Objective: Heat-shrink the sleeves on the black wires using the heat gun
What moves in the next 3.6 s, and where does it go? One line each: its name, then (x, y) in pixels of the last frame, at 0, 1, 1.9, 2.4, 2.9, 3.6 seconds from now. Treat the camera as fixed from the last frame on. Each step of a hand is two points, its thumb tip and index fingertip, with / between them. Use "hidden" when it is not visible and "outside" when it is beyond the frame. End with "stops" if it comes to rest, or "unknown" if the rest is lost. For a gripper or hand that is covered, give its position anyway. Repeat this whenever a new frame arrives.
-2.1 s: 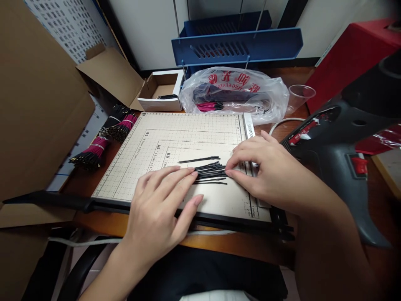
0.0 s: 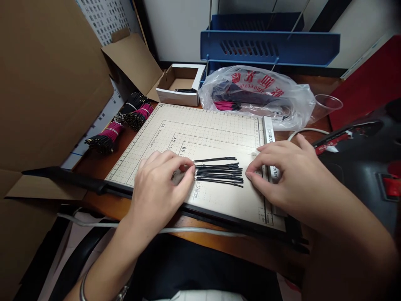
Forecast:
small bunch of black wires: (219, 172) (219, 172) (222, 170) (217, 166) (213, 167) (213, 164)
left hand: (191, 167)/(194, 170) (191, 159)/(191, 162) (207, 176)/(209, 174) (206, 171)/(204, 173) (212, 177)/(214, 173) (209, 169)/(211, 163)
right hand: (252, 170)/(250, 179) (249, 159)/(245, 166) (264, 186)/(258, 192) (266, 187)/(263, 195) (242, 186)/(245, 171) (245, 178)/(243, 178)

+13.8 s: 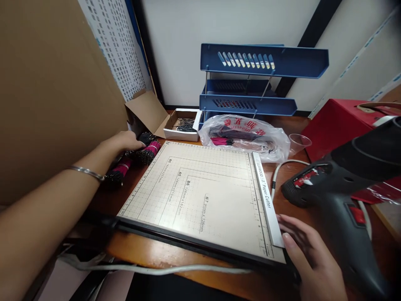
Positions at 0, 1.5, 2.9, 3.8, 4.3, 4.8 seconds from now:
thick bundle of black wires: (138, 143) (256, 184) (257, 179) (243, 177) (232, 178) (235, 180)
white rubber band: hidden (248, 184) (236, 182) (223, 171) (223, 170) (223, 178)
left hand: (145, 146)/(140, 141) (257, 203)/(255, 177) (247, 195)/(247, 171) (244, 175)/(240, 163) (248, 178)/(243, 170) (242, 182)/(238, 173)
right hand: (283, 233)/(279, 220) (257, 164)/(253, 172) (260, 159)/(259, 166) (252, 156)/(246, 160) (226, 193)/(219, 166) (246, 184)/(245, 185)

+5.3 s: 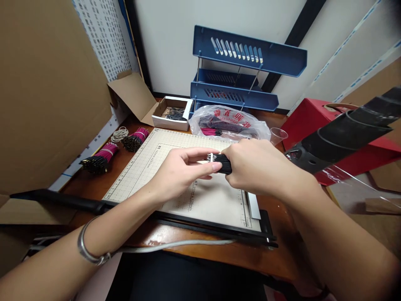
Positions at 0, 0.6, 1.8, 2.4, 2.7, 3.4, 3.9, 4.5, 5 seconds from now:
thick bundle of black wires: (225, 163) (235, 163) (227, 162) (219, 157) (220, 165) (222, 154) (234, 145) (233, 132) (231, 132)
white rubber band: (212, 158) (175, 162) hidden hidden hidden hidden hidden hidden hidden
left hand: (227, 169)/(222, 154) (181, 158)/(175, 157) (146, 127)/(132, 123) (198, 147)/(209, 141) (207, 174)/(216, 162) (205, 174)/(199, 150) (211, 178)/(210, 161) (223, 158)/(226, 160) (233, 178)/(228, 170)
right hand: (236, 168)/(235, 170) (243, 172)/(245, 172) (236, 172)/(236, 172) (220, 170)/(222, 163) (219, 171)/(222, 165) (223, 164)/(218, 156) (225, 152)/(224, 148) (227, 137)/(231, 134) (233, 141)/(233, 135)

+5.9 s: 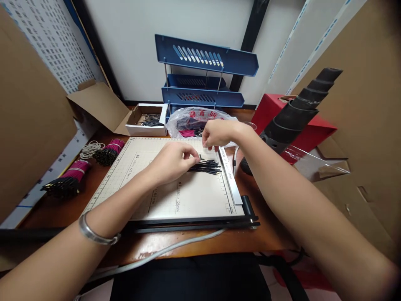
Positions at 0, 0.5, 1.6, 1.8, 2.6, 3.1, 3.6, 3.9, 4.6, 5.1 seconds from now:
left hand: (199, 159)/(199, 163) (188, 157)/(187, 160) (193, 158)/(194, 158) (193, 158)/(195, 159) (187, 152)/(187, 157) (103, 142)/(97, 141) (119, 133)/(108, 134) (199, 124)/(199, 123) (234, 126)/(234, 127) (252, 124)/(253, 121)
right hand: (207, 149)/(206, 150) (205, 157)/(204, 158) (197, 154)/(195, 162) (198, 157)/(195, 163) (207, 163)/(204, 165) (210, 159)/(214, 159) (212, 159)/(211, 160) (211, 161)/(210, 162) (214, 160)/(209, 163) (218, 157)/(219, 162)

